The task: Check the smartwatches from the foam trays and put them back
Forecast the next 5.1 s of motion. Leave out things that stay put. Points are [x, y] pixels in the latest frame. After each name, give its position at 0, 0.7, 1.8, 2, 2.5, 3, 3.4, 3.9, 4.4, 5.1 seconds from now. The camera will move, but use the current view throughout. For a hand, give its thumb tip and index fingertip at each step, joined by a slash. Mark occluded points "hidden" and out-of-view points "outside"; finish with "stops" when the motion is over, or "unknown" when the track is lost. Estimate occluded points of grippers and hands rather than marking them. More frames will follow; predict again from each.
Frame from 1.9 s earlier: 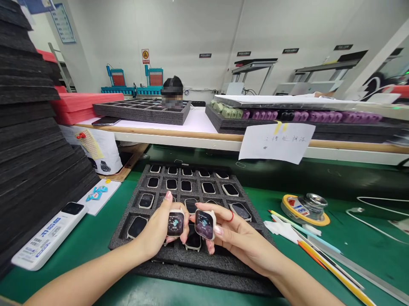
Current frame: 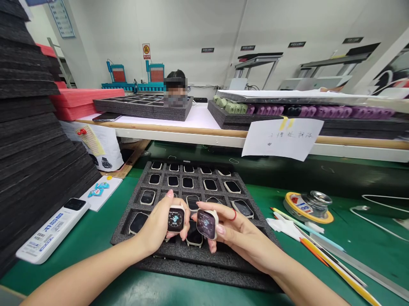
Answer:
silver smartwatch: [176, 218] [189, 210] [197, 220] [209, 225] [223, 242] stops
silver smartwatch: [206, 224] [216, 211] [247, 223] [273, 240] hidden hidden hidden hidden hidden hidden
silver smartwatch: hidden [169, 233] hidden hidden [169, 235] [165, 227] [169, 205] [171, 210] stops
silver smartwatch: [194, 235] [194, 235] [194, 235] [194, 235] [194, 235] [202, 212] [203, 204] [198, 217] [201, 214] [201, 215]
left hand: [176, 189]/[187, 221] [188, 195]/[197, 200] [200, 218]/[204, 207] [217, 243]/[215, 205] [188, 212]/[185, 217] [178, 235]/[174, 230] [170, 173]/[180, 205] [167, 176]/[182, 209] stops
right hand: [215, 227]/[198, 205] [220, 204]/[205, 194] [244, 229]/[232, 199] [258, 246]/[248, 216] [209, 232]/[201, 221] [196, 213]/[195, 210] [211, 205]/[197, 181] [209, 218]/[189, 194] stops

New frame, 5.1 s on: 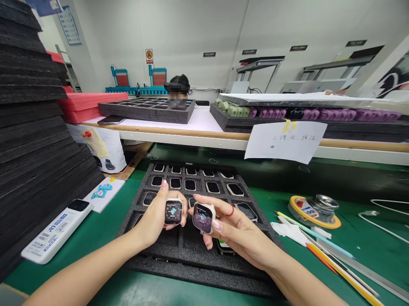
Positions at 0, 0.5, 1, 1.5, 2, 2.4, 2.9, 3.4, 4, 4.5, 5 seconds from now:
silver smartwatch: [173, 212] [171, 212] [171, 213] [184, 204] [191, 208] [190, 209] [177, 216] [169, 238] stops
silver smartwatch: [204, 217] [204, 217] [203, 216] [212, 206] [211, 210] [211, 210] [205, 216] [196, 236] stops
silver smartwatch: [136, 220] [136, 220] [136, 220] hidden hidden hidden hidden [141, 225] [173, 202] [178, 206] [180, 213]
silver smartwatch: [247, 212] [247, 212] [247, 212] [247, 212] [247, 212] [247, 212] [247, 212] [247, 212] [229, 196] [213, 215] [214, 216]
left hand: [171, 179]/[185, 213] [168, 177]/[184, 214] [167, 178]/[181, 215] [182, 182]/[194, 194] [191, 207]/[200, 198] [197, 209]/[199, 199] [186, 229]/[186, 199] [147, 219]/[143, 221] [190, 211]/[181, 208] [180, 179]/[188, 212] [178, 181]/[191, 214]
right hand: [211, 221]/[193, 198] [211, 221]/[193, 197] [210, 219]/[194, 198] [216, 199]/[203, 190] [210, 206]/[201, 195] [208, 207]/[200, 196] [197, 231]/[192, 198] [243, 204]/[242, 206] [226, 187]/[214, 181] [222, 218]/[203, 196] [222, 219]/[203, 197]

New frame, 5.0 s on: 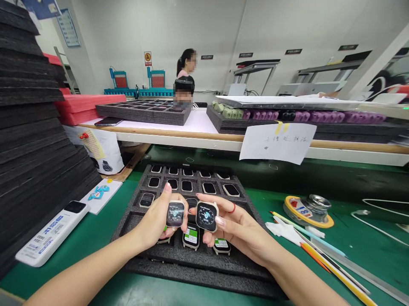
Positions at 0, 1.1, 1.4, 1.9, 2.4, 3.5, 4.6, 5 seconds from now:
silver smartwatch: [176, 213] [174, 212] [174, 212] [173, 212] [178, 208] [188, 211] [132, 229] [131, 228]
silver smartwatch: [207, 216] [207, 218] [206, 219] [205, 218] [209, 210] [213, 212] [239, 212] hidden
left hand: [173, 182]/[186, 214] [177, 186]/[185, 212] [177, 187]/[185, 213] [176, 186]/[185, 213] [180, 185]/[189, 207] [195, 209]/[199, 200] [146, 218]/[151, 200] [200, 209]/[193, 200]
right hand: [215, 219]/[197, 198] [215, 222]/[199, 199] [214, 222]/[198, 200] [215, 222]/[197, 199] [216, 208]/[200, 188] [210, 209]/[200, 196] [243, 210]/[229, 193] [207, 206]/[211, 203]

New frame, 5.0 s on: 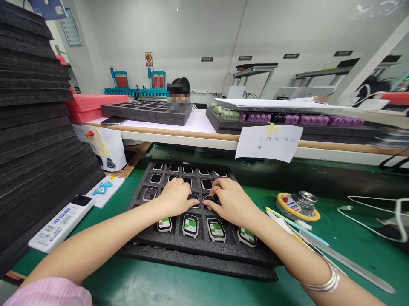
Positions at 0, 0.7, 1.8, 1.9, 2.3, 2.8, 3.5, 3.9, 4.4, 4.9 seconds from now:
silver smartwatch: [192, 200] [172, 197] [177, 201] [176, 202] [177, 201] [176, 200] [176, 200] [177, 197] [189, 197] [189, 199]
silver smartwatch: [211, 201] [210, 192] [203, 206] [203, 205] [203, 207] [203, 206] [203, 203] [204, 200] [208, 198] [208, 199]
left hand: [199, 202]/[193, 195] [174, 169]/[184, 198] [176, 175]/[187, 202] [175, 174]/[186, 202] [177, 177]/[187, 202] [178, 178]/[185, 202] [178, 179]/[186, 203] [175, 173]/[186, 198] [189, 200]/[197, 189] [191, 203]/[198, 190]
right hand: [206, 200]/[210, 197] [211, 186]/[198, 175] [210, 209]/[195, 191] [211, 208]/[197, 190] [210, 210]/[195, 191] [210, 207]/[195, 192] [210, 206]/[197, 189] [212, 199]/[197, 183] [210, 197]/[201, 186] [208, 198]/[199, 187]

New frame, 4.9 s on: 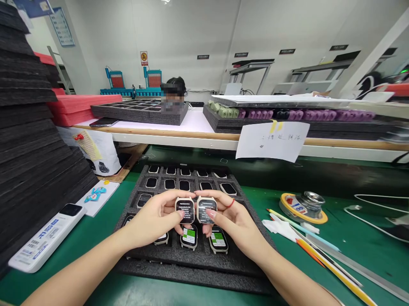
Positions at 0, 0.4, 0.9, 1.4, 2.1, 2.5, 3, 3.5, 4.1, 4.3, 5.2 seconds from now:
silver smartwatch: [144, 201] [144, 201] [144, 201] [143, 204] [166, 207] [161, 201] [164, 208] [161, 207] [161, 208] [162, 208] [156, 206]
silver smartwatch: hidden hidden hidden [166, 204] [197, 199] [200, 200] [196, 208] [196, 212] [197, 209] stops
left hand: [187, 214]/[195, 197] [190, 215]/[195, 196] [195, 216]/[198, 196] [148, 196]/[142, 199] [184, 192]/[180, 202] [163, 174]/[172, 206] [166, 180]/[175, 208] [166, 180]/[174, 210] [166, 181]/[174, 210] [165, 181]/[175, 211] [163, 178]/[169, 207]
right hand: [206, 209]/[196, 195] [210, 205]/[199, 189] [210, 213]/[201, 195] [164, 206]/[167, 201] [196, 195]/[186, 183] [206, 202]/[192, 179] [203, 210]/[188, 186] [204, 216]/[187, 191] [204, 212]/[189, 188] stops

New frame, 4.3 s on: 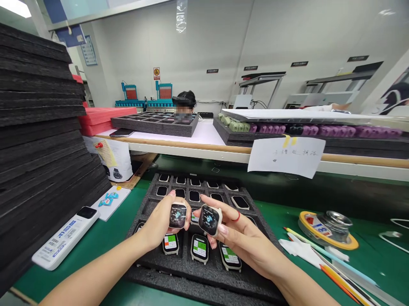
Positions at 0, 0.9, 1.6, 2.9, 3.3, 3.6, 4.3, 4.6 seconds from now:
silver smartwatch: [178, 215] [173, 213] [193, 214] [152, 207] stops
silver smartwatch: [210, 219] [211, 218] [215, 215] [177, 208] [176, 214] hidden hidden hidden
silver smartwatch: [217, 198] [217, 198] [217, 198] [217, 198] [217, 198] [219, 200] [186, 206] [180, 213]
silver smartwatch: [240, 202] [240, 202] [240, 202] [240, 202] [240, 203] [237, 201] [220, 202] [213, 213]
left hand: [179, 190]/[188, 220] [177, 187]/[182, 216] [194, 224]/[204, 206] [157, 217]/[162, 198] [190, 201]/[194, 197] [227, 199]/[223, 194] [201, 192]/[199, 209] [181, 185]/[191, 218]
right hand: [216, 223]/[201, 196] [217, 221]/[202, 198] [216, 209]/[204, 198] [172, 220]/[168, 200] [234, 193]/[234, 200] [232, 197]/[237, 198] [215, 191]/[210, 194] [219, 209]/[200, 193]

